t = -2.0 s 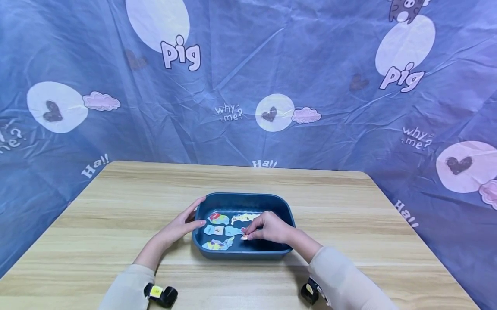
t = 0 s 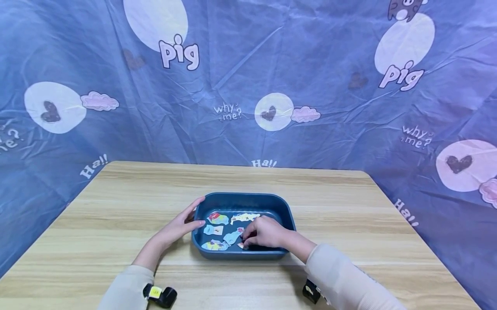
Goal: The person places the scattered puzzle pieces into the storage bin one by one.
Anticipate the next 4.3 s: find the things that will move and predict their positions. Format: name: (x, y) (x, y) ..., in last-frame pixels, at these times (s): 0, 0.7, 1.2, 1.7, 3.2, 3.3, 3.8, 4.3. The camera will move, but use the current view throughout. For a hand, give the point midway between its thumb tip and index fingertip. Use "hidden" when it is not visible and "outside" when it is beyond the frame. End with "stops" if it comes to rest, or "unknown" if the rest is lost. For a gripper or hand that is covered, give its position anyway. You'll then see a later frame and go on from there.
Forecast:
light blue puzzle piece with pink tip: (232, 237) (232, 236) (233, 234) (233, 231) (231, 223) (231, 223) (229, 223) hidden
right hand: (246, 246) (246, 246) (246, 245) (244, 245) (237, 226) stops

